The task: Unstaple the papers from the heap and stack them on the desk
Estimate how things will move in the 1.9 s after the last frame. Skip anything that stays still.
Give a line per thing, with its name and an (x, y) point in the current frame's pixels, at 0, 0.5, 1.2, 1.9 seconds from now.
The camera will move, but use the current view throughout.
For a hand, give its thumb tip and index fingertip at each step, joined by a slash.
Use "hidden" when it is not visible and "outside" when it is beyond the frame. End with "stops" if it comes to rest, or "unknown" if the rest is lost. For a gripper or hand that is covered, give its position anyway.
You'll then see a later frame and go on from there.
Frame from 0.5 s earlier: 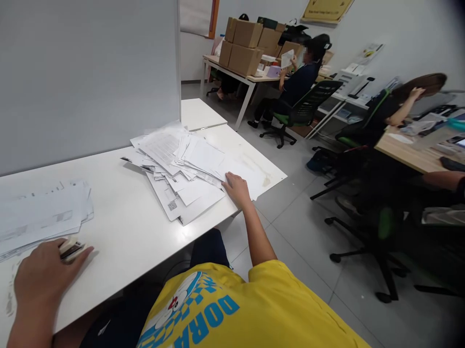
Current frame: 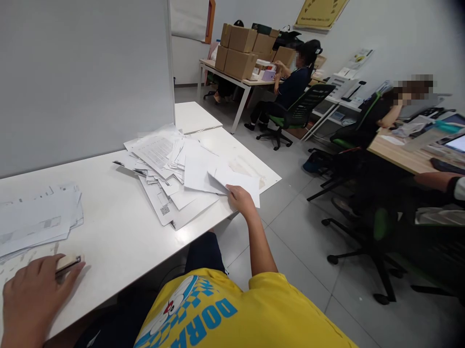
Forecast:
blank white paper: (236, 186) (234, 195) (231, 190) (224, 191)
right hand: (230, 194)/(222, 187) (225, 206)/(219, 204) (215, 196)/(211, 182) (208, 191)/(203, 175)

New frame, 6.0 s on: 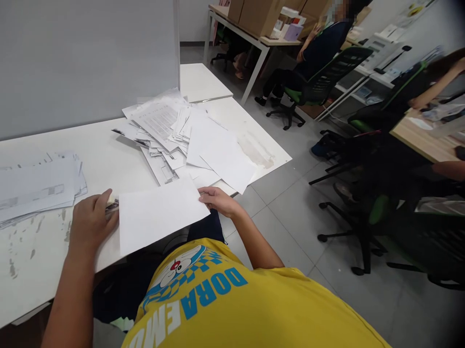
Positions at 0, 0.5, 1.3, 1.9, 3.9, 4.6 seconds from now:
cream stapler: (110, 206) (118, 207) (94, 213) (107, 224) (93, 215) (93, 215)
blank white paper: (161, 213) (162, 220) (158, 212) outside (9, 200) (9, 200)
printed form with tables: hidden hidden hidden hidden (185, 184) (178, 200)
left hand: (116, 207)/(109, 191) (117, 208)/(118, 192) (103, 210)/(79, 199) (112, 219)/(111, 211) (155, 209)/(162, 190) (143, 192)/(148, 187)
right hand: (198, 200)/(193, 198) (199, 202)/(194, 199) (196, 193)/(193, 186) (74, 192)/(65, 188) (215, 178)/(216, 171) (197, 202)/(201, 212)

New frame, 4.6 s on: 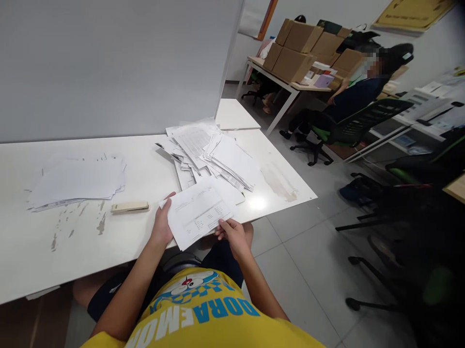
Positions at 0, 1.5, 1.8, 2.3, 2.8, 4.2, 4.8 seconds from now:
cream stapler: (130, 207) (137, 205) (137, 205) (141, 210) hidden (138, 209) (128, 208)
printed form with tables: (200, 211) (181, 216) (181, 219) (179, 222) (181, 223) (72, 185) (81, 178)
left hand: (172, 197)/(175, 193) (136, 213)/(135, 197) (140, 214)/(135, 199) (138, 215)/(144, 197) (132, 217)/(150, 202) (124, 218)/(134, 213) unknown
right hand: (218, 217)/(218, 228) (205, 218)/(204, 218) (203, 219)/(201, 220) (202, 222)/(202, 223) (203, 221)/(201, 222) (94, 172)/(101, 175) (221, 161)/(228, 150)

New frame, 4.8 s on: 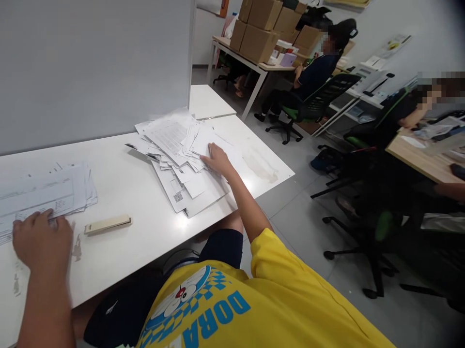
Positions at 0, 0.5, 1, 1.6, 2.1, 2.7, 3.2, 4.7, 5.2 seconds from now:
cream stapler: (108, 225) (108, 225) (108, 225) (108, 225) (108, 225) (119, 230) (116, 230) (125, 224) (105, 227)
printed form with dark stripe: (225, 159) (219, 152) (218, 151) (183, 201) (160, 220) (167, 226) (171, 230) (173, 223) (31, 198)
right hand: (201, 156)/(207, 144) (216, 164)/(213, 155) (218, 164)/(216, 166) (215, 196)/(212, 194) (194, 214)/(190, 207) (198, 224)/(193, 217) (200, 227)/(196, 218) (205, 214)/(202, 208) (89, 193)/(83, 192)

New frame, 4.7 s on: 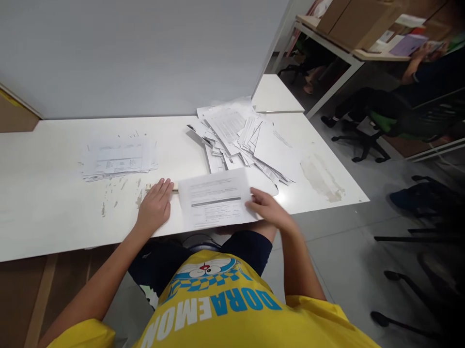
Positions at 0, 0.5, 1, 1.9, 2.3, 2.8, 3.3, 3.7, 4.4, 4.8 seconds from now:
cream stapler: (174, 189) (160, 185) stops
printed form with dark stripe: (216, 200) (121, 148) (121, 153) stops
paper with lines of text: hidden hidden hidden hidden (312, 156) (241, 171) (205, 178) (210, 180) (216, 197) (214, 196)
printed form with gray stripe: hidden hidden hidden (288, 159) (270, 173) (230, 185) (266, 179) (289, 175) (287, 179) (287, 179)
left hand: (168, 200)/(175, 181) (139, 191)/(133, 176) (139, 187)/(144, 180) (139, 185)/(142, 176) (216, 190)/(218, 178) (205, 179)/(199, 178) (191, 176)/(188, 175) (199, 183)/(192, 177) (196, 206)/(181, 184) (181, 197)/(164, 178)
right hand: (247, 202)/(245, 196) (153, 155)/(149, 153) (213, 136)/(216, 136) (294, 159)/(295, 168) (308, 171)/(292, 160) (260, 186)/(262, 179) unknown

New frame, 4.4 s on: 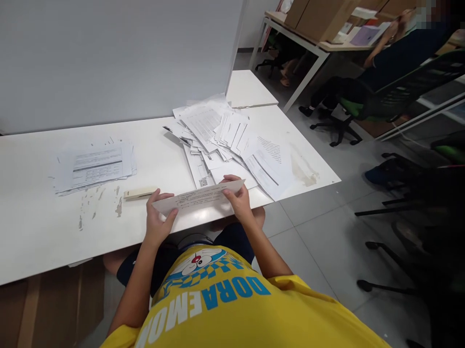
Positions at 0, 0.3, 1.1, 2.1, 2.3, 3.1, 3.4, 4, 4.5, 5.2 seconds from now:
cream stapler: (140, 193) (140, 193) (153, 193) (150, 194) (146, 196) (147, 191) (148, 188) stops
paper with lines of text: (198, 197) (195, 197) (191, 203) (196, 181) (138, 162) (105, 162) stops
printed form with gray stripe: (267, 170) (267, 170) (267, 170) (267, 170) (267, 170) (267, 170) (265, 162) (266, 151) (262, 149) (263, 147)
left hand: (177, 209)/(159, 190) (161, 202)/(141, 185) (148, 207)/(151, 186) (144, 210)/(148, 189) (142, 210)/(147, 192) (143, 204)/(142, 184) (144, 206)/(143, 183) (148, 197)/(144, 179) (148, 197)/(143, 182) (146, 199)/(143, 183)
right hand: (222, 189)/(224, 179) (224, 189)/(223, 187) (212, 192)/(211, 188) (221, 168)/(222, 163) (173, 155)/(173, 151) (226, 150)/(232, 138) (255, 178)/(273, 166) (262, 161)/(266, 154) (255, 162)/(264, 153) (268, 159)/(262, 162)

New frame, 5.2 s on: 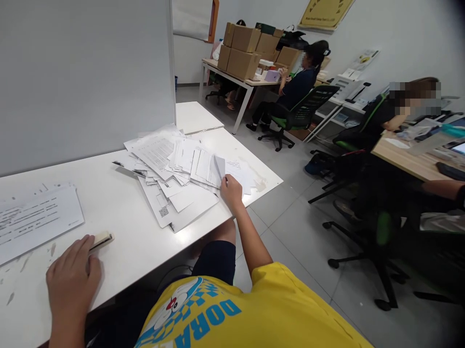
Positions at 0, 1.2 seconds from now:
cream stapler: (101, 241) (80, 250)
printed form with gray stripe: (217, 170) (140, 227)
left hand: (96, 255)/(92, 236) (148, 236)/(136, 226)
right hand: (225, 179)/(221, 183) (214, 180)/(225, 170)

